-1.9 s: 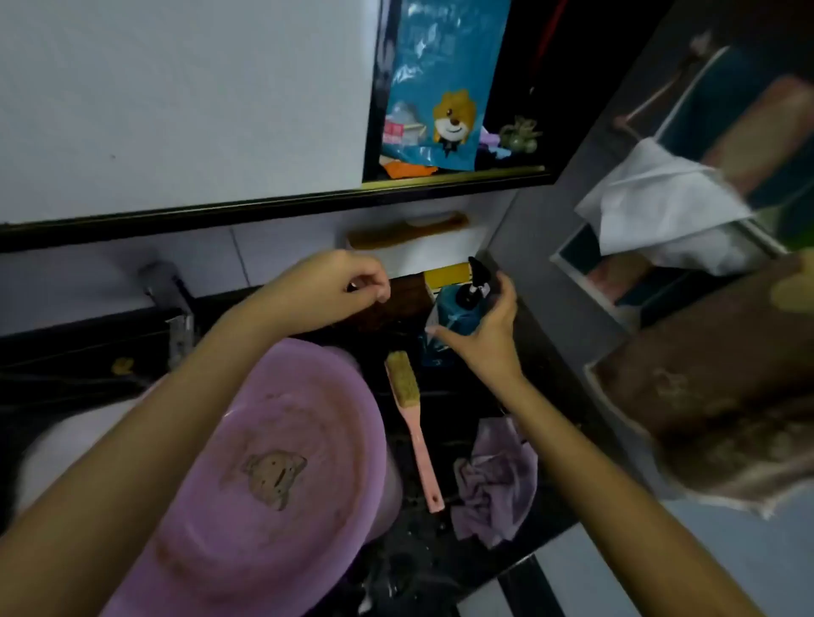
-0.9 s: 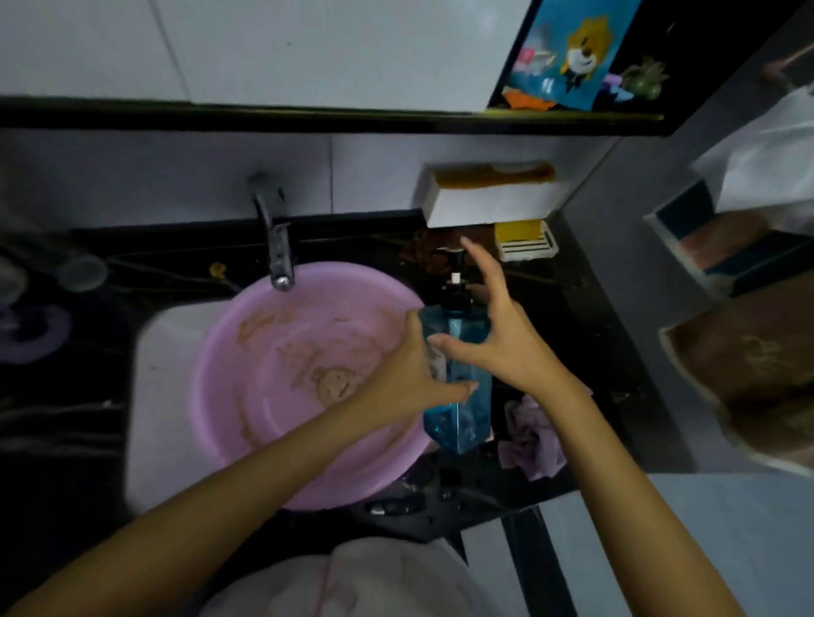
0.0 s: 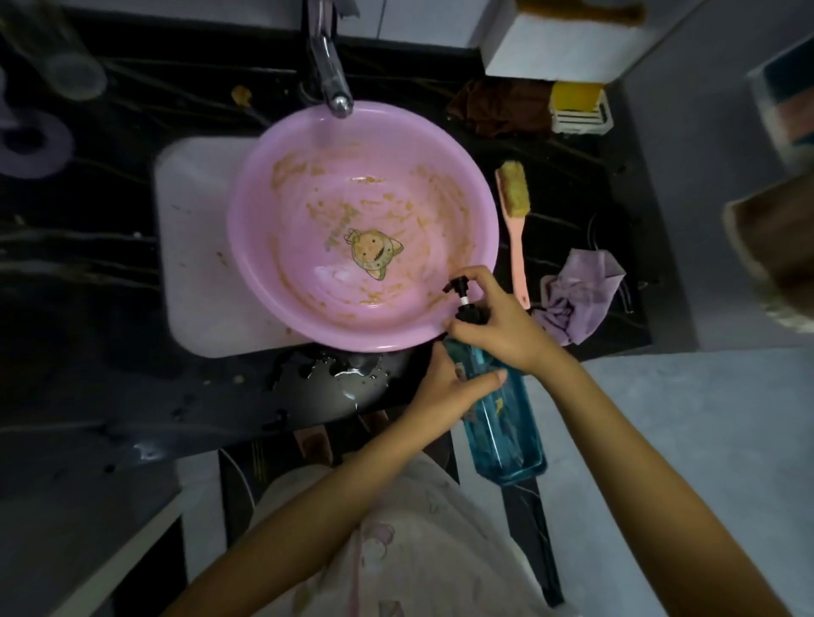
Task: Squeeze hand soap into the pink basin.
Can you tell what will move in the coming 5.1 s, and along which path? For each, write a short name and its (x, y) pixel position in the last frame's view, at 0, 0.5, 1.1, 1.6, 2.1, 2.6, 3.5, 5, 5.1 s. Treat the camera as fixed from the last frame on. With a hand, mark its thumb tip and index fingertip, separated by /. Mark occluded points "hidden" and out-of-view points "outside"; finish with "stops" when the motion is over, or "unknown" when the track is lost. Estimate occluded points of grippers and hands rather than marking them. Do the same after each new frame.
blue pump soap bottle: (496, 405) (516, 400) (514, 398) (520, 365) (513, 359) (514, 338) (476, 316) (455, 312) (464, 306)
pink plastic basin: (364, 229) (364, 229) (364, 229) (364, 229) (364, 229) (366, 234) (349, 194) (347, 204) (346, 202)
left hand: (505, 374)/(471, 337) (517, 355)/(492, 335) (515, 338)/(501, 326) (537, 301)/(517, 296) (568, 314)/(523, 280) (352, 373)/(371, 332) (249, 138)/(265, 169) (248, 140)/(263, 168) (245, 144)/(263, 173)
right hand: (445, 323)/(450, 283) (469, 294)/(466, 279) (482, 268)/(476, 280) (503, 236)/(508, 246) (504, 284)/(537, 209) (556, 252)/(584, 215) (510, 193)/(507, 175) (463, 206)/(479, 208) (497, 192)/(498, 190)

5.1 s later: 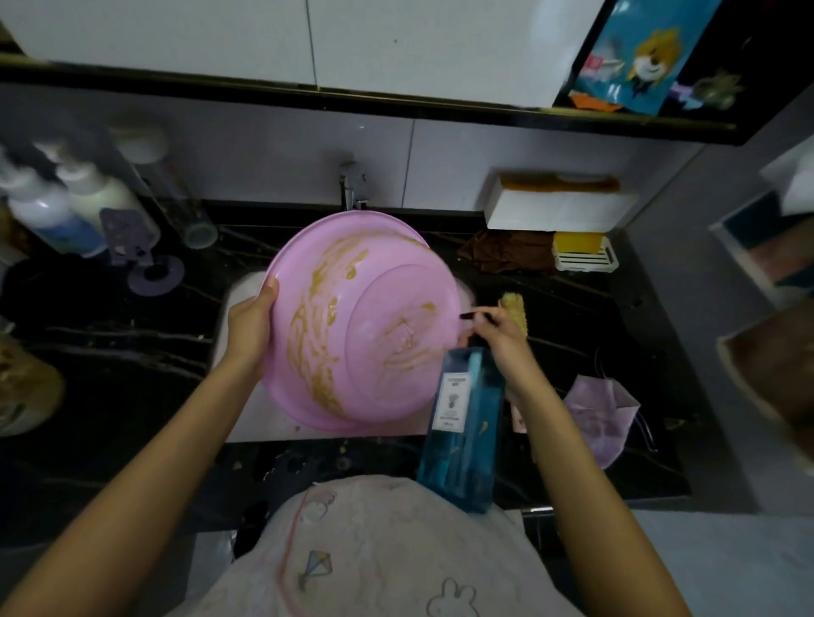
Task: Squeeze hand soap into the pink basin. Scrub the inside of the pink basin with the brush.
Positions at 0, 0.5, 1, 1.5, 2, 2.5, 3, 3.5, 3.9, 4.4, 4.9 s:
blue pump soap bottle: (463, 422) (587, 293) (570, 275) (580, 278) stops
pink plastic basin: (360, 321) (386, 302) (418, 313) (382, 346) (367, 340) (341, 349) (343, 344) (333, 340) (334, 336) (342, 332) (347, 338)
pink-handled scrub brush: (515, 333) (515, 333) (515, 333) (515, 333) (515, 333) (516, 352) (485, 365) (436, 369) (388, 422) (414, 405) (425, 406)
left hand: (275, 278)/(283, 297) (345, 305)/(335, 293) (397, 334)/(359, 325) (393, 419)/(374, 416) (310, 415)/(239, 344) (267, 376)/(235, 360) (264, 376)/(237, 355) (259, 377)/(244, 356) (260, 377)/(250, 355) (267, 376)/(258, 356) (269, 377)/(262, 365)
right hand: (472, 318)/(471, 316) (664, 213)/(667, 207) (616, 235)/(639, 197) (495, 349)/(488, 346) (462, 360)/(459, 354) (492, 360)/(514, 338) (475, 365)/(482, 333) (426, 368)/(420, 358) (372, 410)/(355, 407) (389, 401)/(406, 412) (410, 400)/(415, 409)

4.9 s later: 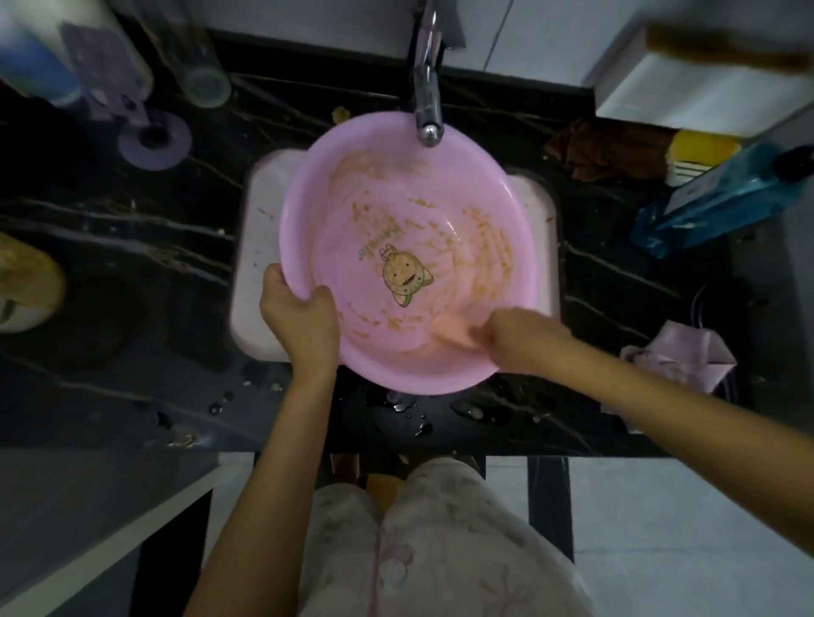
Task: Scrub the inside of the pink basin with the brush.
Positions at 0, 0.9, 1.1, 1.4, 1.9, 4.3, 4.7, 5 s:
pink plastic basin: (408, 253) (412, 260) (411, 260) (414, 259) stops
pink-handled scrub brush: (490, 341) (479, 349) (407, 367) (448, 358) (422, 335) hidden hidden (351, 329)
left hand: (314, 294)/(309, 282) (315, 293)/(308, 277) (317, 293)/(307, 273) (315, 293)/(304, 276) (308, 284)/(304, 271) (284, 250)/(308, 276) stops
right hand: (476, 333)/(476, 342) (462, 339)/(467, 342) (403, 357)/(384, 337) (444, 356)/(426, 353) (389, 324)/(390, 349) unknown

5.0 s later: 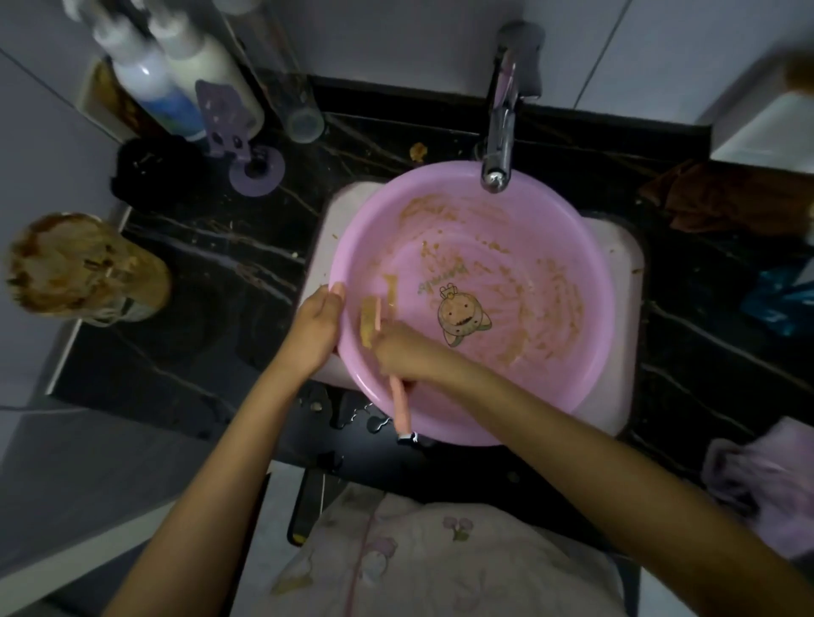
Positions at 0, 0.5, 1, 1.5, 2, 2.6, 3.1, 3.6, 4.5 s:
pink-handled scrub brush: (389, 366) (373, 327) (372, 364) (384, 380) (374, 326) (440, 409) (481, 426) (420, 401) (466, 410)
left hand: (340, 279)/(359, 307) (337, 278)/(356, 302) (334, 284)/(358, 304) (335, 281)/(358, 296) (339, 276)/(361, 294) (336, 271)/(352, 290) (343, 262)/(355, 285) (343, 258)/(357, 280) (365, 231)/(374, 258)
right hand: (375, 332)/(380, 319) (360, 298)/(365, 301) (348, 329)/(365, 293) (365, 352)/(373, 308) (358, 288)/(372, 270) (389, 374)/(386, 379) (429, 408)/(414, 399) (378, 352)/(379, 361) (430, 384)/(410, 372)

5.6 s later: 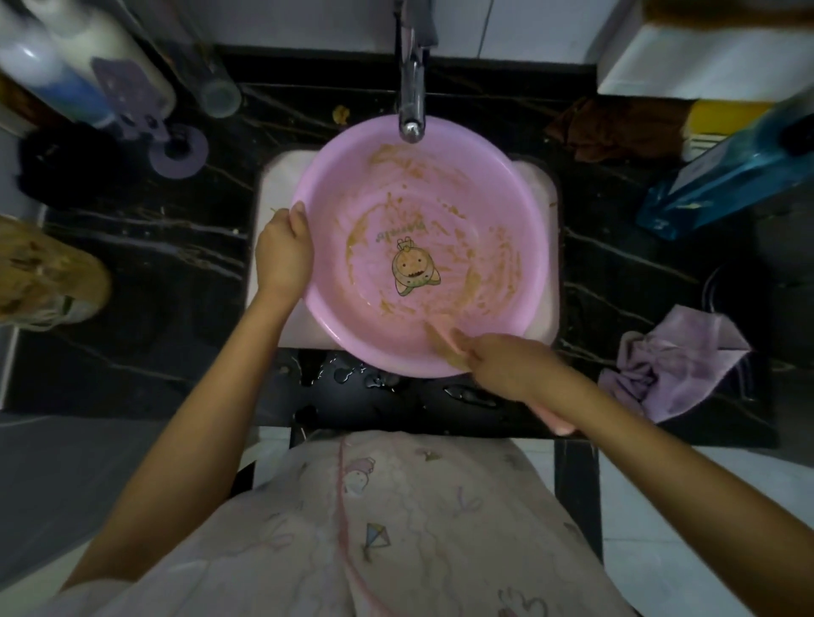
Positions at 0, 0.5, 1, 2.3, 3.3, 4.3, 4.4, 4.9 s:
pink plastic basin: (420, 247) (415, 250) (394, 251) stops
pink-handled scrub brush: (493, 375) (435, 384) (424, 376) (485, 320) (516, 231) (490, 308) (478, 328) (464, 341)
left hand: (294, 202)/(307, 226) (292, 201)/(309, 226) (284, 194)/(301, 220) (300, 232)/(258, 158) (293, 236)/(282, 149) (287, 227)/(267, 146) (286, 227)/(271, 147) (281, 235)/(254, 158)
right hand: (454, 346)/(443, 328) (413, 358)/(408, 322) (410, 366)/(409, 343) (480, 321)/(464, 321) (483, 231)/(499, 230) (482, 306)/(457, 288) (486, 325)/(451, 318) (440, 334)/(432, 333)

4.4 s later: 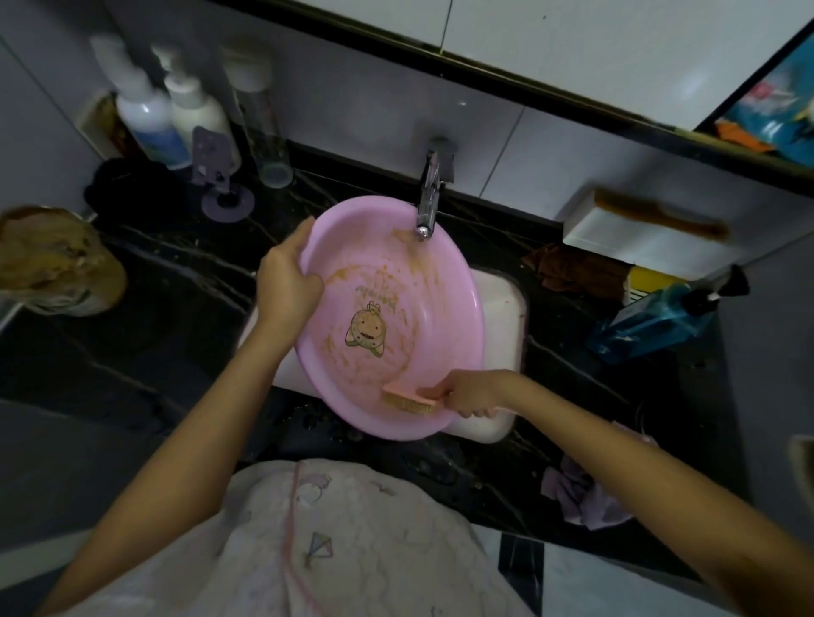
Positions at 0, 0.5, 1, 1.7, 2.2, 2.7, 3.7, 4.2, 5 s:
pink plastic basin: (389, 318) (385, 319) (383, 318) (372, 315) stops
pink-handled scrub brush: (443, 403) (429, 410) (455, 381) (497, 325) (462, 359) (481, 287) (476, 328) (460, 340) (460, 370)
left hand: (307, 276)/(315, 216) (300, 281)/(299, 221) (298, 280)/(297, 221) (290, 265)/(299, 206) (291, 264)/(304, 206) (290, 255)/(312, 199) (296, 259)/(322, 207) (295, 257)/(319, 205) (296, 256)/(309, 200)
right hand: (450, 401)/(420, 390) (410, 398)/(402, 398) (444, 376)/(446, 371) (479, 326)/(471, 310) (434, 345)/(450, 359) (461, 292)/(458, 275) (454, 327)/(460, 324) (456, 330)/(481, 310) (457, 367)/(483, 348)

